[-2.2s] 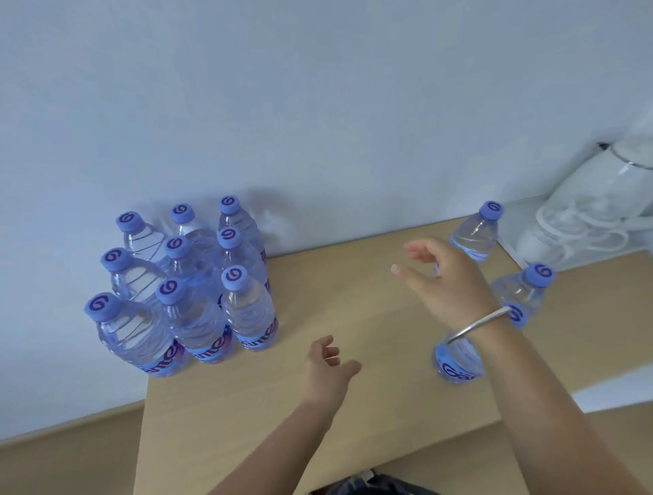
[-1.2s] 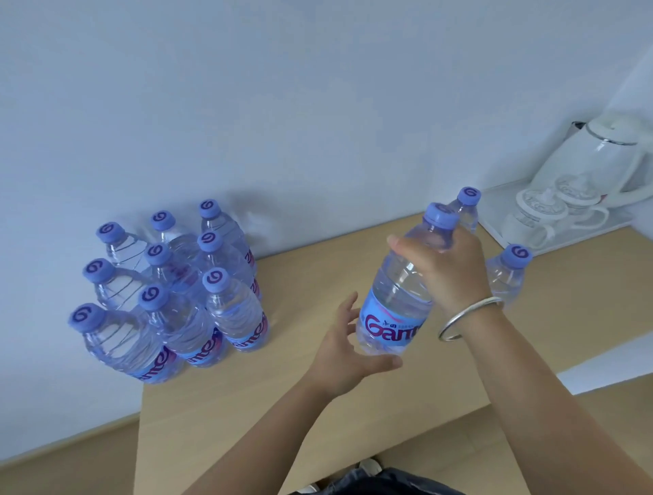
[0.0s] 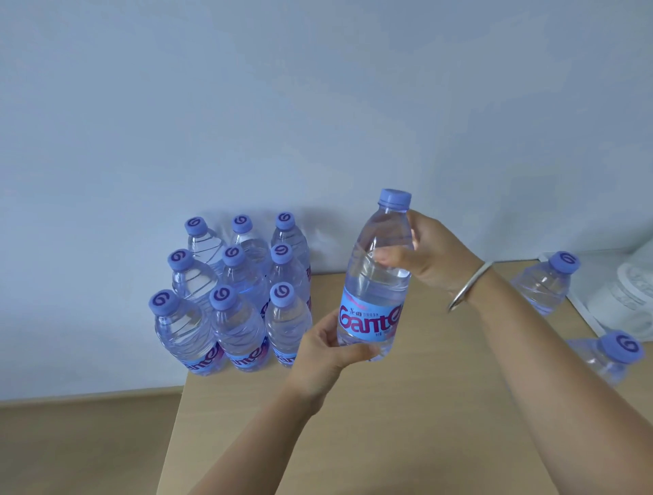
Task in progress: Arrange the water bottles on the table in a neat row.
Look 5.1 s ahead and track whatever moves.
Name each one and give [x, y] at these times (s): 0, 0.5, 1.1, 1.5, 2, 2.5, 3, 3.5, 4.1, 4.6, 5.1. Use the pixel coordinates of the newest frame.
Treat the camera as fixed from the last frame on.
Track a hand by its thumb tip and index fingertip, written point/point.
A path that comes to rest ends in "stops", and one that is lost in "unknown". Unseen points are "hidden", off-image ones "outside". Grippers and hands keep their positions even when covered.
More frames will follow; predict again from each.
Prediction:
clear water bottle with blue cap: [377, 278] [317, 321] [181, 386] [171, 386] stops
clear water bottle with blue cap: [592, 362] [592, 362] [592, 362] [592, 362] [592, 362] [592, 362] [592, 362] [529, 348] [458, 326] [341, 324] [282, 355]
left hand: [382, 356]/[374, 323] [331, 396]/[324, 358] [215, 434]/[203, 400] [197, 429]/[190, 391] [199, 422]/[190, 386] [208, 423]/[191, 394] [389, 455]/[361, 405] [522, 459]/[491, 402] [477, 441]/[456, 389] [351, 465]/[354, 419] [283, 494]/[286, 446]
right hand: [368, 253]/[366, 227] [303, 312]/[300, 284] [154, 395]/[163, 342] [141, 404]/[166, 353] [147, 401]/[163, 350] [147, 408]/[175, 342] [466, 374]/[473, 355] [558, 365]/[586, 332] [512, 318]/[492, 312] [331, 324]/[329, 295] [244, 360]/[246, 320]

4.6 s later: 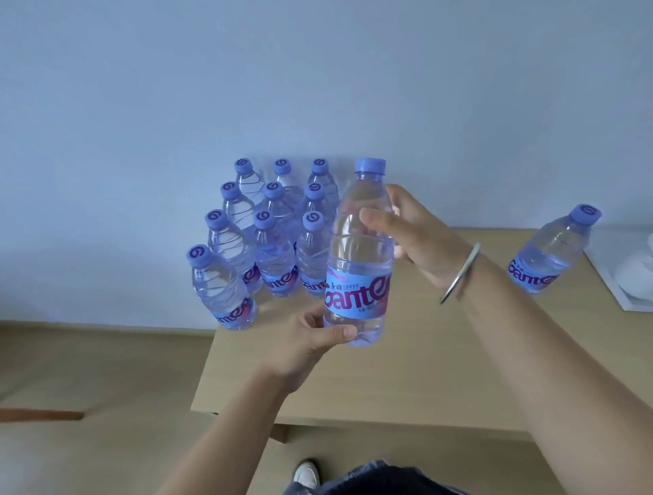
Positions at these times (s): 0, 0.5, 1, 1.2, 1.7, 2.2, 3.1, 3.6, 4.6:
clear water bottle with blue cap: [361, 253] [311, 271] [286, 296] [281, 298] [281, 291] [270, 290] stops
clear water bottle with blue cap: [551, 250] [551, 250] [551, 250] [551, 250] [551, 250] [551, 250] [551, 250] [549, 251] [398, 229]
left hand: [357, 338]/[364, 316] [303, 353]/[307, 327] [286, 339]/[273, 322] [279, 336]/[267, 316] [271, 323]/[258, 320] [274, 333]/[258, 320] [443, 332]/[431, 324] [447, 325]/[431, 314] [400, 319]/[377, 277]
right hand: [350, 219]/[351, 206] [281, 243]/[283, 219] [254, 302]/[256, 258] [250, 304]/[252, 259] [255, 292]/[261, 249] [258, 291]/[259, 246] [552, 237]/[603, 221] [532, 246]/[563, 233] [379, 202]/[417, 186]

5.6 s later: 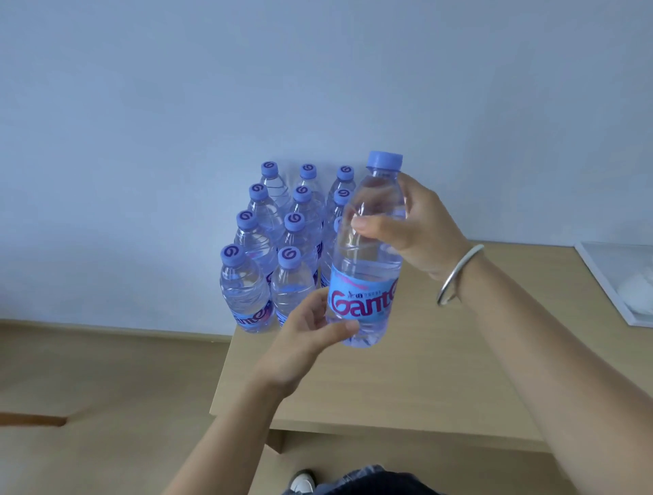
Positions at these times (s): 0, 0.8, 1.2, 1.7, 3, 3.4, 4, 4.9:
clear water bottle with blue cap: [368, 251] [343, 287] [337, 296] stops
left hand: [360, 332]/[355, 298] [337, 343]/[326, 306] [342, 344]/[339, 322] [292, 313]/[289, 291] [213, 252]/[226, 251] [241, 232]/[261, 254] [229, 200]/[239, 215] [271, 205]/[267, 209]
right hand: [349, 222]/[357, 197] [331, 288]/[340, 262] [325, 295]/[332, 264] [319, 287]/[343, 245] [356, 254]/[368, 247] [352, 242]/[348, 243] [375, 211]/[366, 226] [353, 208]/[348, 213]

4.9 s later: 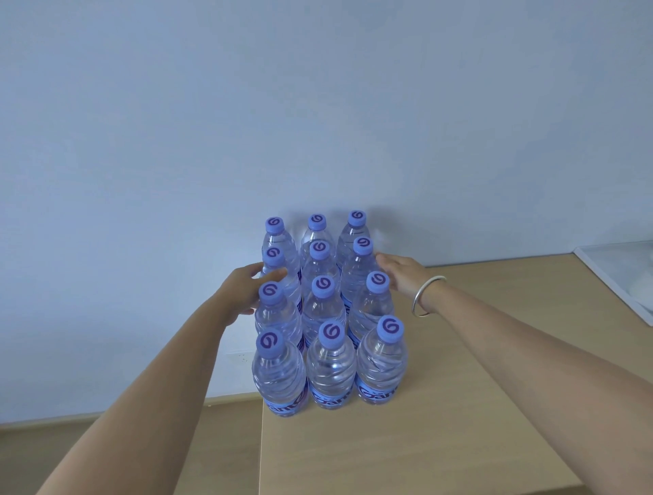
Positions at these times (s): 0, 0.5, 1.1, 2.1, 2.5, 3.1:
left hand: [285, 266]/[277, 268] [286, 267]/[271, 264] [283, 266]/[281, 256] [262, 278]/[253, 269] [291, 356]/[256, 316] [297, 390]/[254, 345]
right hand: [374, 256]/[365, 260] [370, 266]/[366, 255] [340, 223]/[351, 230] [365, 239]/[365, 240] [376, 292]/[372, 282] [386, 330]/[385, 305]

